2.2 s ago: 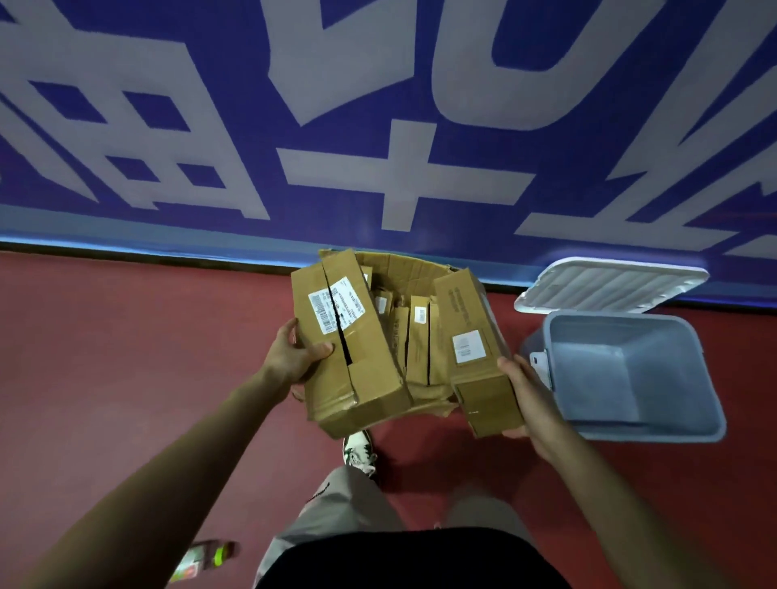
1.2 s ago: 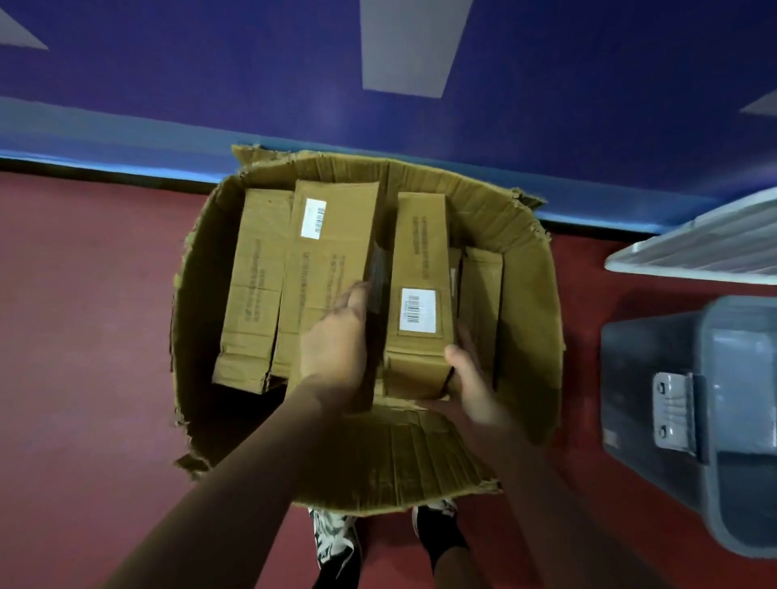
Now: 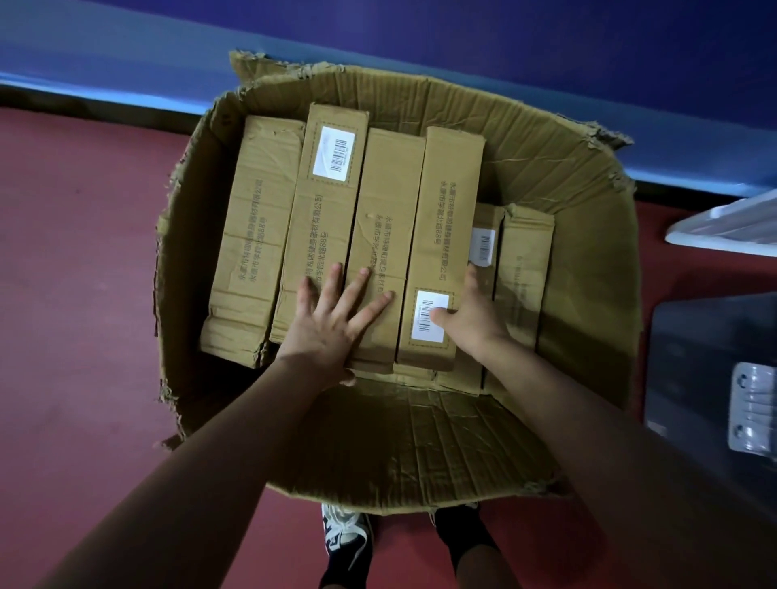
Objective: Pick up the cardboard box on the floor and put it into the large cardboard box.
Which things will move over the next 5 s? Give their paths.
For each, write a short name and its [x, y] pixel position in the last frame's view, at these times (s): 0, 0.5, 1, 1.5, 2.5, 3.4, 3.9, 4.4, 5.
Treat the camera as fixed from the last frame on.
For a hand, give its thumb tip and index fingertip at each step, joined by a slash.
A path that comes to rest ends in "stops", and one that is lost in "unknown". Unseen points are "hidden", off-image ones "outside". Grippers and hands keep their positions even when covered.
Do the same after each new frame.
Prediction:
long cardboard box with barcode sticker: [441, 248] [464, 261] [464, 261] [464, 261] [464, 261] hidden hidden hidden hidden
left hand: [363, 378]/[387, 282] [306, 364]/[310, 317] [179, 567]/[249, 453] unknown
right hand: [432, 307]/[468, 259] [464, 355]/[460, 341] [554, 531]/[506, 489] unknown

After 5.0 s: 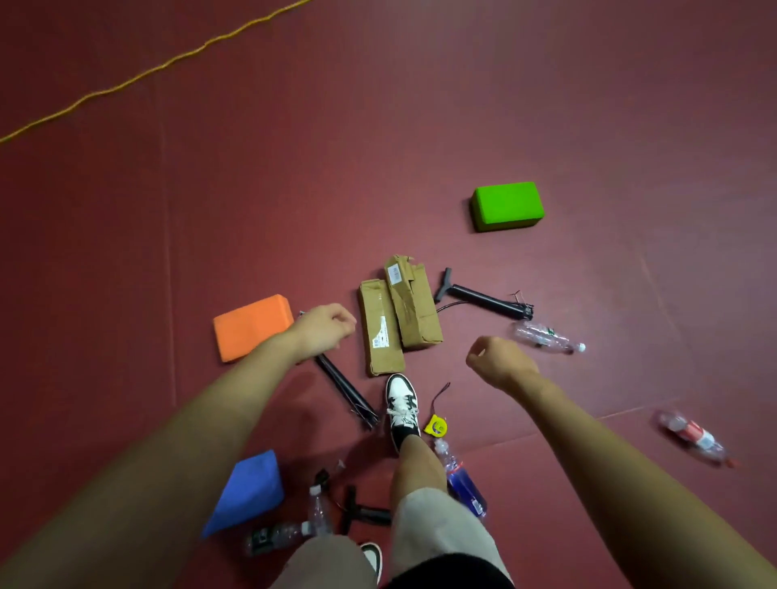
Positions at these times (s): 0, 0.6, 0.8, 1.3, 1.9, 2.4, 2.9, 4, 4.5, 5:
worn cardboard box with torn shipping label: [380, 327] [380, 327] [380, 327] [388, 327] [397, 318] [383, 304] [379, 431] outside outside hidden
crumpled narrow cardboard box with barcode: [413, 302] [413, 302] [413, 302] [410, 303] [428, 305] [428, 304] [454, 446] outside hidden hidden
left hand: [350, 326]/[356, 326] [362, 300]/[353, 301] [364, 310]/[353, 314] [388, 329]/[367, 332] [393, 315]/[381, 322] [386, 298]/[356, 303] [391, 435]/[332, 411] outside unknown
right hand: [474, 355]/[471, 356] [419, 310]/[427, 308] [404, 305]/[417, 298] [411, 307]/[411, 310] [430, 305]/[427, 307] [428, 310]/[427, 307] [450, 465]/[446, 456] outside unknown

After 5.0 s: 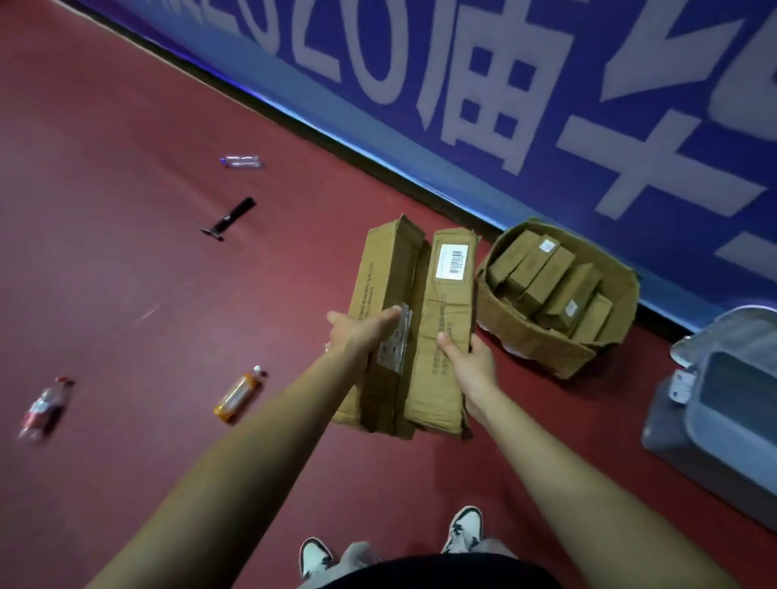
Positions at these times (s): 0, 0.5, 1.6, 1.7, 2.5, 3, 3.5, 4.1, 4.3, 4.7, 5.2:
worn cardboard box with torn shipping label: [384, 325] [596, 297] [605, 220] [609, 226] [574, 260] [573, 248] [583, 257] [609, 294] [605, 301] [599, 316] [606, 306]
crumpled narrow cardboard box with barcode: [442, 330] [652, 322] [726, 262] [717, 261] [611, 296] [592, 295] stops
left hand: [403, 303]/[351, 312] [617, 285]/[559, 283] [617, 212]/[578, 213] [628, 217]/[581, 221] [579, 260]/[563, 247] [579, 248]/[561, 237] [591, 258]/[573, 246] [624, 300]/[594, 283] [603, 298]/[592, 291] [572, 312]/[582, 290] [569, 319]/[578, 293]
right hand: [435, 331]/[448, 331] [651, 311]/[648, 326] [718, 267]/[713, 274] [709, 269]/[704, 275] [611, 304]/[607, 309] [592, 305]/[588, 307] [582, 303]/[590, 312] [640, 304]/[629, 305] [622, 300]/[616, 306] [616, 315]/[617, 318] [595, 296]/[620, 292]

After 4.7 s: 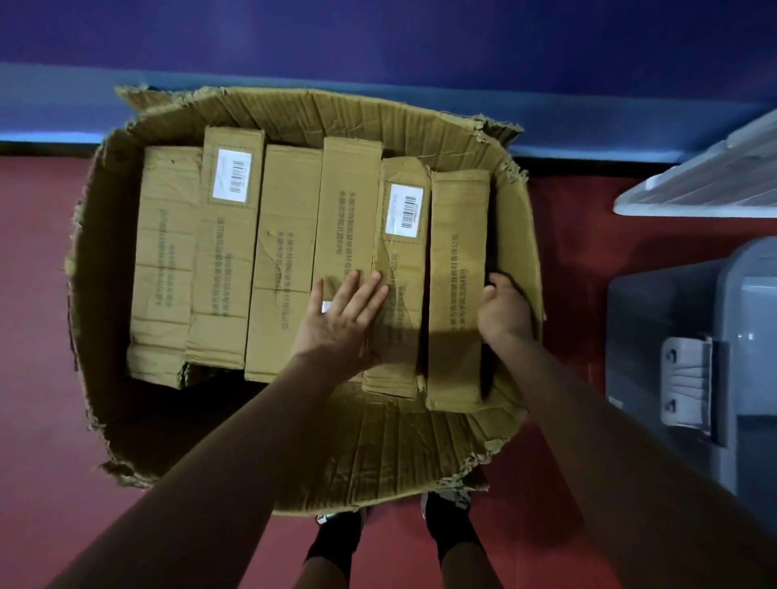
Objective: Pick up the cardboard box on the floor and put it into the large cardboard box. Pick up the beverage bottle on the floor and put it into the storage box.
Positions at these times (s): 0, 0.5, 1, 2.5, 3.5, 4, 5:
left hand: [391, 357]/[385, 276] [392, 377]/[381, 284] [360, 357]/[368, 288] unknown
right hand: [491, 281]/[496, 269] [425, 260]/[476, 209] [430, 269]/[469, 224] unknown

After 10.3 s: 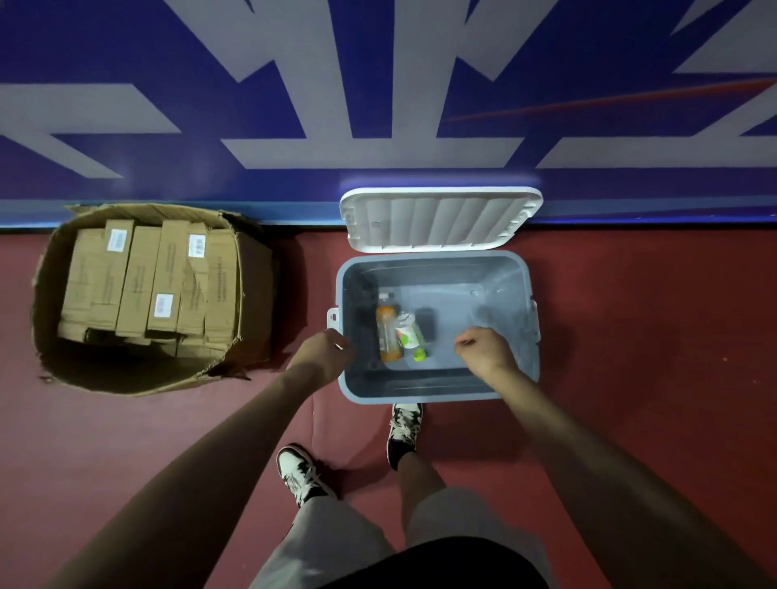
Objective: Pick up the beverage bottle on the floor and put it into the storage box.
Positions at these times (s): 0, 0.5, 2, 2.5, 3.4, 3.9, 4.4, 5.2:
left hand: [348, 349]/[347, 349] [322, 341]/[326, 347] outside outside outside outside outside outside
right hand: [460, 347]/[451, 351] [437, 359]/[426, 360] outside outside outside outside outside outside

